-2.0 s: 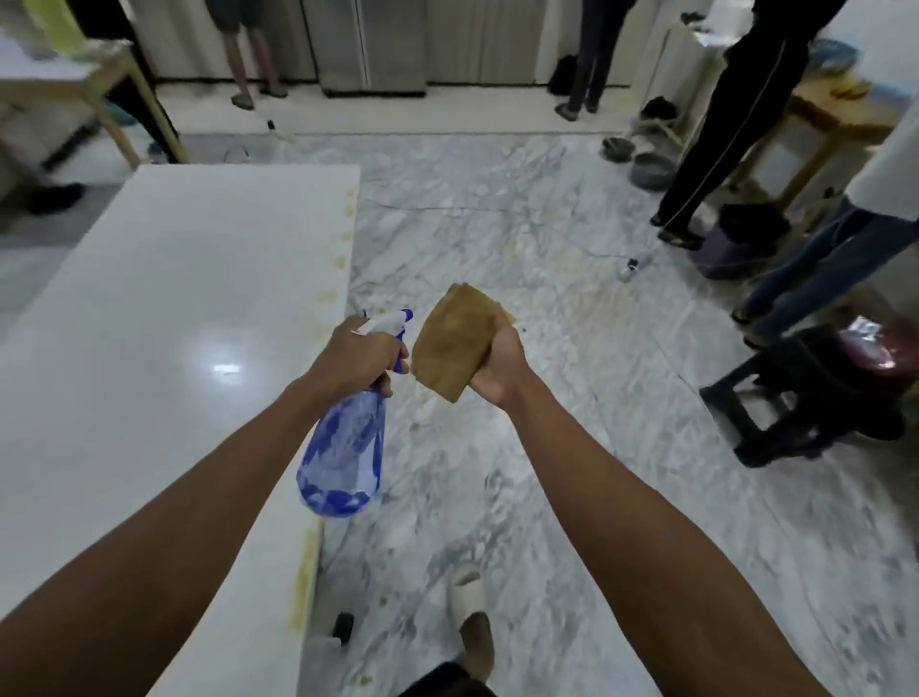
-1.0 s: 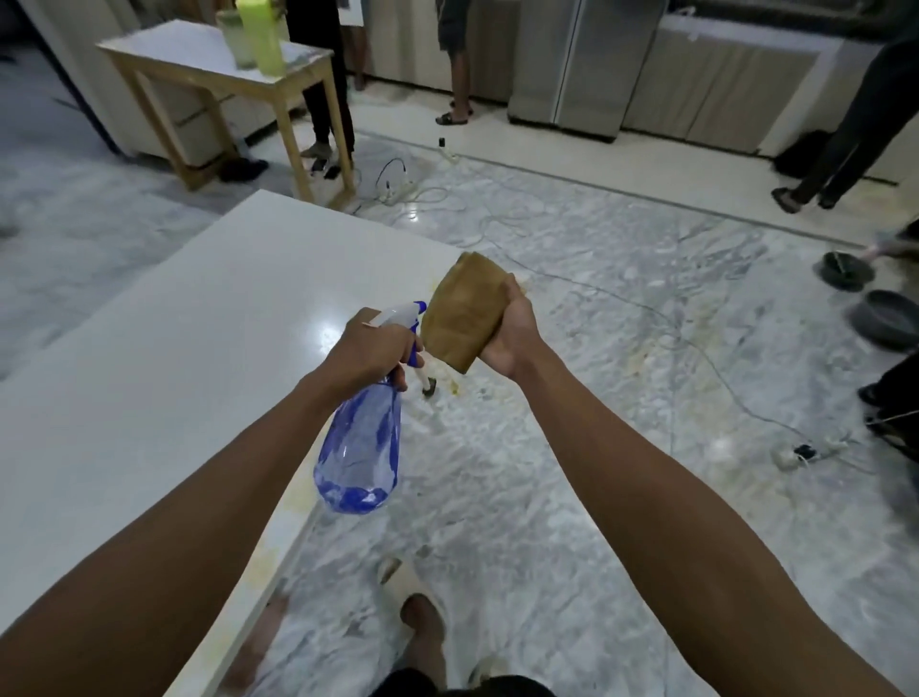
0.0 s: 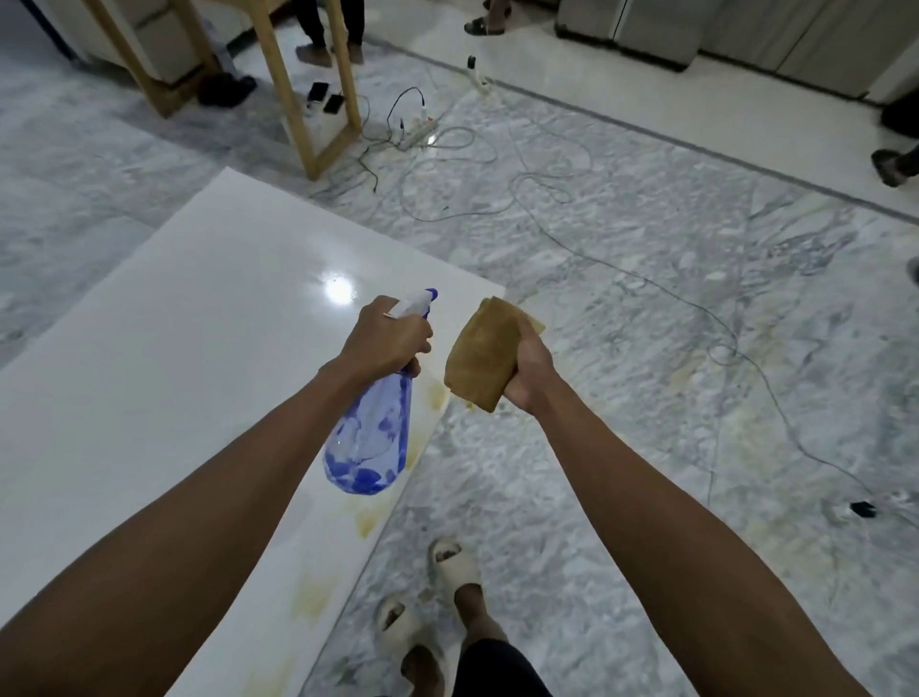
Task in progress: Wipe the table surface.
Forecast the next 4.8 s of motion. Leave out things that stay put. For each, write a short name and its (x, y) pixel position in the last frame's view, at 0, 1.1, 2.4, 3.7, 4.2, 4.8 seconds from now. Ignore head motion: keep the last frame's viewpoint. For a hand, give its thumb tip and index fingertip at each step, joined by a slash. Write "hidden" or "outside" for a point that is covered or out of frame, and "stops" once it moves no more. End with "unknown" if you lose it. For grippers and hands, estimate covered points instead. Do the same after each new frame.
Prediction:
blue spray bottle: (376, 405) (365, 397) outside outside outside hidden
folded tan cloth: (485, 354) (467, 311) (341, 550) outside outside outside
left hand: (423, 315)/(425, 338) (400, 330)/(401, 340) (183, 670)/(201, 653) outside outside unknown
right hand: (513, 313)/(484, 328) (428, 319)/(440, 304) (286, 570)/(309, 524) outside outside outside

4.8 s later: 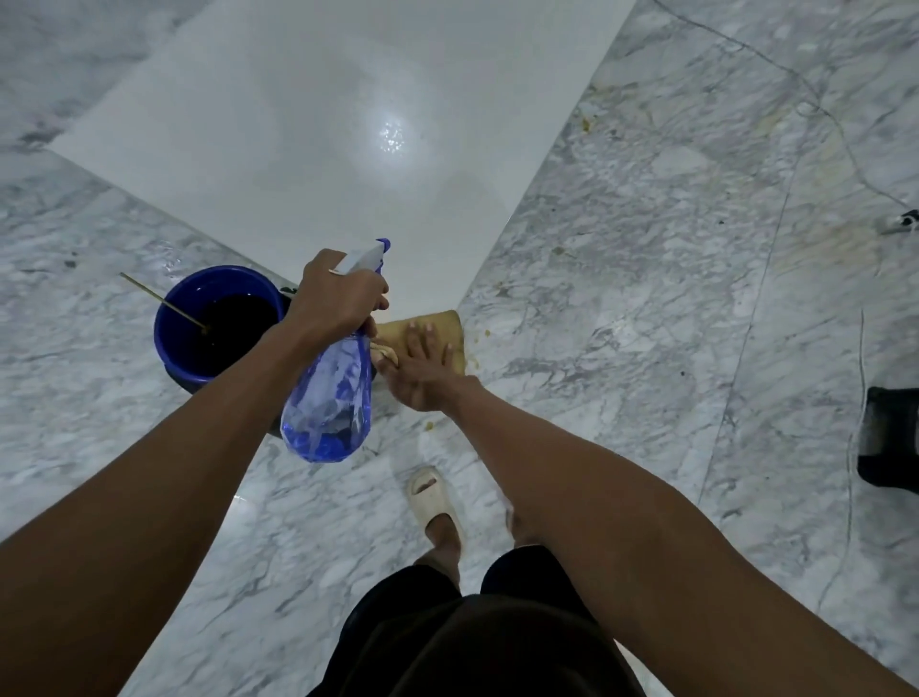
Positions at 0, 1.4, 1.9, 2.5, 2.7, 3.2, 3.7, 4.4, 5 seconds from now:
blue spray bottle: (335, 365) outside outside outside outside outside outside outside (567, 18)
folded tan cloth: (421, 342) outside outside outside outside outside outside outside (613, 2)
left hand: (372, 290)/(380, 298) outside outside outside outside outside outside outside outside
right hand: (380, 365)/(386, 338) outside outside outside outside outside outside outside (585, 9)/outside

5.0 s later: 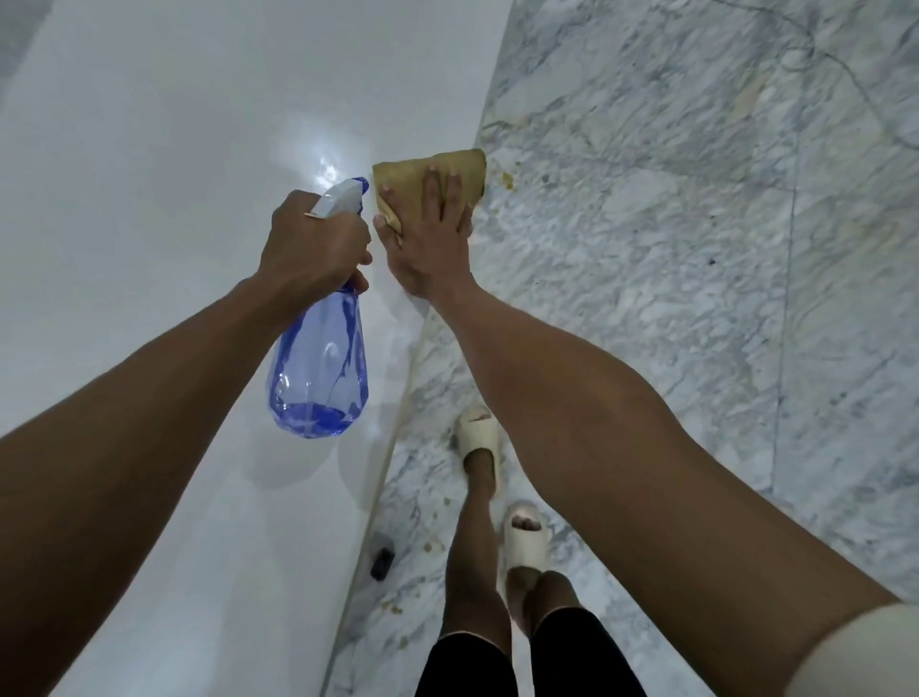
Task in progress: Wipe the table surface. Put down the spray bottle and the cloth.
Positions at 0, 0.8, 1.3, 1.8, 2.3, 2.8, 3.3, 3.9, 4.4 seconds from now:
blue spray bottle: (324, 325) outside outside outside outside outside outside outside outside
folded tan cloth: (428, 188) (331, 538) outside outside outside outside outside outside outside
left hand: (349, 231)/(357, 232) outside/(184, 650) outside outside outside unknown
right hand: (384, 223)/(393, 189) (275, 577)/(292, 524) outside outside outside outside outside outside outside

